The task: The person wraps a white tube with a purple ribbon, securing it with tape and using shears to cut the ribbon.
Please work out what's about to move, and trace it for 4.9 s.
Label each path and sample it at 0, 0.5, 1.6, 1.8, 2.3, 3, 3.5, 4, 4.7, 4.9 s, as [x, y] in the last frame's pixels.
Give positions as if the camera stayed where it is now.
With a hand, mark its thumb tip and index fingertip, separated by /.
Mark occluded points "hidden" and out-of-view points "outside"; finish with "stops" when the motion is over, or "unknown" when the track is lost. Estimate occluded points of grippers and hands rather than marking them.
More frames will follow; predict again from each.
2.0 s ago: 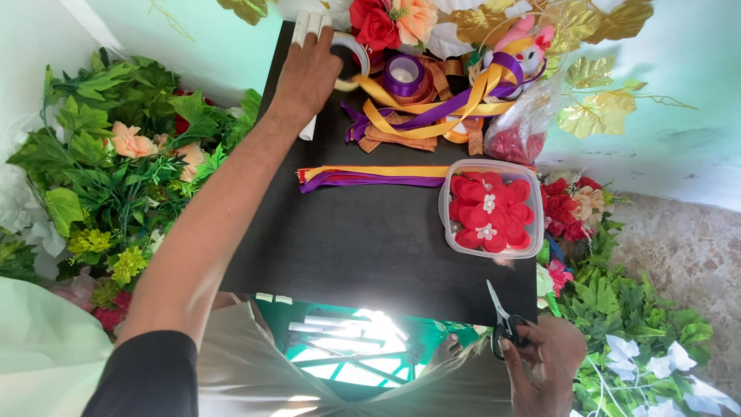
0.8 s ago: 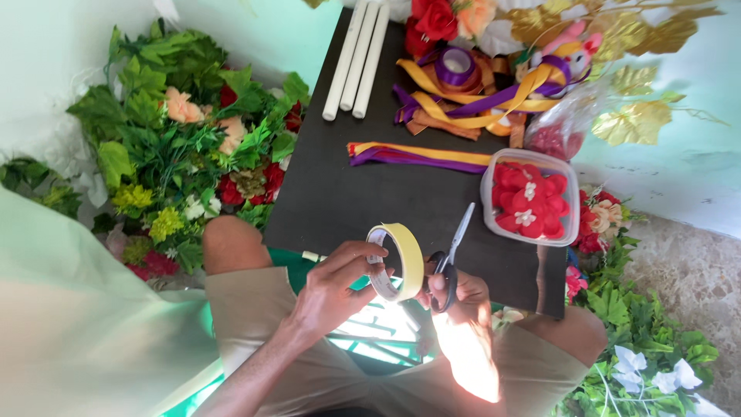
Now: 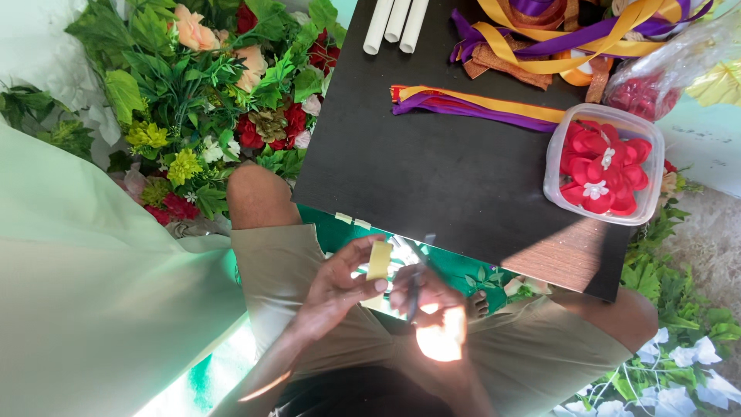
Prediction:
yellow tape roll: [377, 271] [381, 267] [370, 274] [373, 281] [374, 277] [374, 277] [374, 276] [377, 272] [372, 282] [365, 294]
black-handled scissors: [416, 281] [415, 243] [388, 232] [387, 234] [379, 219] [380, 217] [390, 211] [395, 206] stops
left hand: [386, 283]/[385, 241] [394, 295]/[385, 238] [381, 263]/[381, 242] [382, 265]/[384, 256] [376, 246]/[385, 250] [384, 247]/[394, 243] [385, 246]/[393, 246] [392, 268]/[388, 245] [390, 295]/[386, 254] [380, 291]/[379, 267]
right hand: [414, 286]/[402, 281] [394, 260]/[402, 255] [393, 243]/[389, 241] [395, 248]/[394, 244] [395, 228]/[398, 230] [394, 226]/[397, 228] [402, 226]/[406, 222] [397, 223]/[407, 225] stops

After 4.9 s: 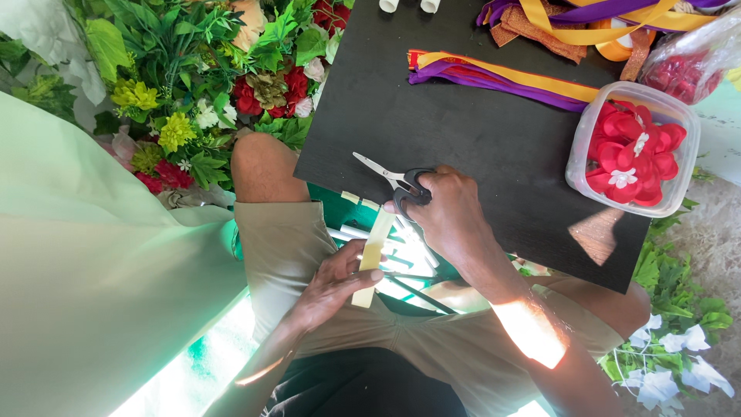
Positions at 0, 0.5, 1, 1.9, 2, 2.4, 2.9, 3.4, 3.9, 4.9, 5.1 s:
yellow tape roll: [367, 276] [359, 295] [363, 289] [373, 271] [372, 271] [373, 271] [373, 273] [373, 273] [376, 289] [385, 272] [385, 272]
black-handled scissors: [399, 182] [399, 183] [429, 190] [448, 250] [441, 248] [431, 241] [424, 239] [428, 237] [445, 217] [421, 194] [419, 193]
left hand: [383, 275]/[381, 248] [381, 277]/[366, 258] [382, 282]/[392, 259] [390, 221]/[399, 231] [390, 220]/[399, 232] [390, 220]/[399, 234] [389, 219]/[397, 234] [391, 221]/[398, 235] [397, 244]/[407, 255] [409, 230]/[417, 241] [410, 230]/[418, 241]
right hand: [401, 199]/[415, 204] [401, 200]/[415, 202] [412, 200]/[438, 220] [440, 273]/[473, 280] [431, 270]/[468, 285] [427, 257]/[463, 273] [417, 258]/[460, 271] [420, 258]/[463, 267] [444, 239]/[472, 249] [417, 215]/[437, 209] [417, 215]/[435, 205]

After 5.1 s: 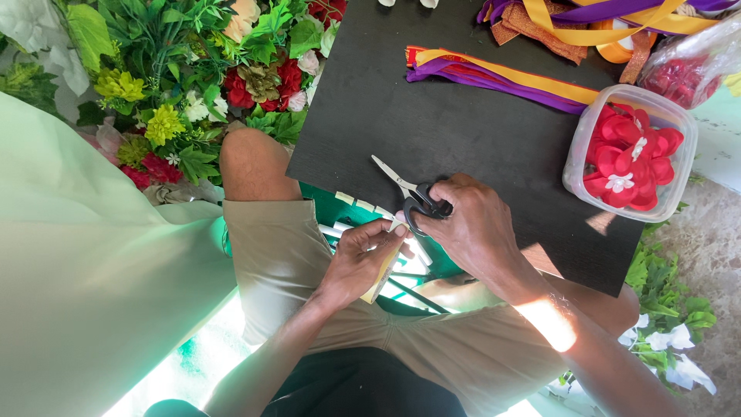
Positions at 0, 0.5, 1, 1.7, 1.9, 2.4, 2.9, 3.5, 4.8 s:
yellow tape roll: [380, 273] [379, 273] [381, 279] [383, 280] [382, 280] [383, 280] [381, 292] [402, 279] [402, 280]
black-handled scissors: [416, 193] [426, 195] [462, 266] [443, 249] [440, 247] [444, 247] [456, 237] [431, 206] [478, 261]
left hand: [406, 232]/[414, 243] [403, 232]/[411, 245] [402, 233]/[415, 241] [403, 231]/[415, 242] [404, 231]/[416, 241] [403, 230]/[416, 240] [405, 249]/[418, 257] [424, 236]/[435, 244] [421, 236]/[433, 245]
right hand: [413, 216]/[432, 206] [432, 217]/[445, 212] [452, 274]/[481, 284] [429, 269]/[476, 283] [429, 269]/[474, 279] [432, 268]/[478, 277] [458, 266]/[490, 267] [432, 224]/[454, 221] [478, 286]/[504, 289]

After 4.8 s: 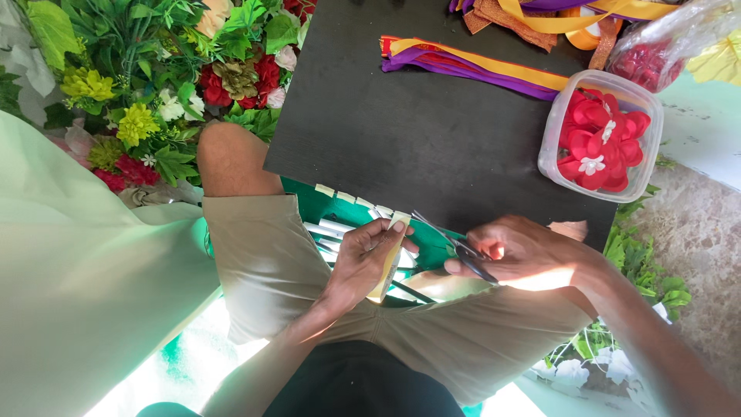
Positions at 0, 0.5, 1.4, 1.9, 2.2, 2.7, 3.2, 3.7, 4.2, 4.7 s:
black-handled scissors: [459, 248] [451, 245] [447, 212] [412, 188] [427, 192] [460, 258] [450, 246] [445, 244] stops
right hand: [459, 272]/[485, 274] [449, 254]/[479, 262] [446, 244]/[470, 241] [413, 209]/[435, 204] [438, 213]/[451, 208] [465, 274]/[495, 285] [455, 262]/[490, 273] [448, 261]/[485, 273] [441, 260]/[483, 273] [430, 260]/[480, 272]

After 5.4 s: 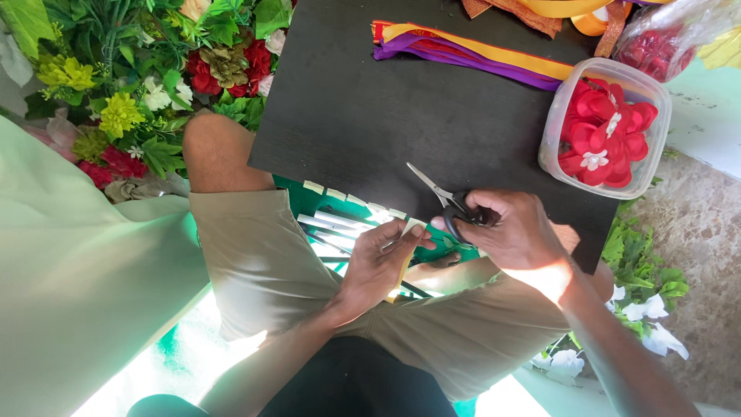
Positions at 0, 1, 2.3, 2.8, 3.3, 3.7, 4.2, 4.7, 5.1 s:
yellow tape roll: [401, 270] [405, 268] [406, 270] [406, 270] [397, 284] [428, 272] stops
black-handled scissors: [448, 202] [446, 200] [463, 248] [463, 247] [466, 252] [472, 202] [461, 205] [454, 204] [451, 201]
left hand: [419, 230]/[429, 240] [416, 229]/[425, 239] [416, 229]/[432, 243] [416, 227]/[431, 241] [408, 252]/[422, 268] [449, 235]/[462, 243] [450, 231]/[462, 242] [453, 227]/[465, 241] [455, 226]/[467, 241]
right hand: [447, 223]/[468, 226] [449, 224]/[472, 220] [456, 265]/[502, 278] [451, 268]/[501, 276] [473, 275]/[503, 279] [466, 225]/[492, 233] [460, 222]/[483, 229] [454, 223]/[482, 227] [450, 224]/[483, 227]

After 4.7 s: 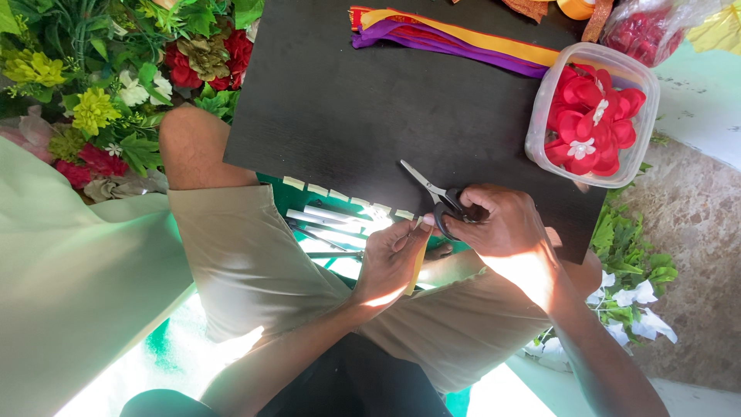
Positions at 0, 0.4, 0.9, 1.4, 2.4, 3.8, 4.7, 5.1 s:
yellow tape roll: [417, 263] [417, 263] [414, 267] [411, 271] [412, 272] [433, 268] stops
black-handled scissors: [440, 197] [437, 194] [447, 199] [484, 252] [468, 246] [484, 202] [458, 201] [470, 204]
left hand: [439, 221]/[451, 235] [440, 220]/[453, 235] [431, 235]/[439, 239] [422, 233]/[439, 245] [427, 232]/[441, 245] [445, 233]/[458, 241] [453, 228]/[457, 247] [457, 256]/[447, 246]
right hand: [441, 217]/[469, 220] [437, 217]/[470, 220] [449, 219]/[471, 217] [515, 267]/[518, 267] [466, 271]/[504, 278] [471, 222]/[495, 230] [460, 220]/[477, 223] [478, 222]/[489, 225]

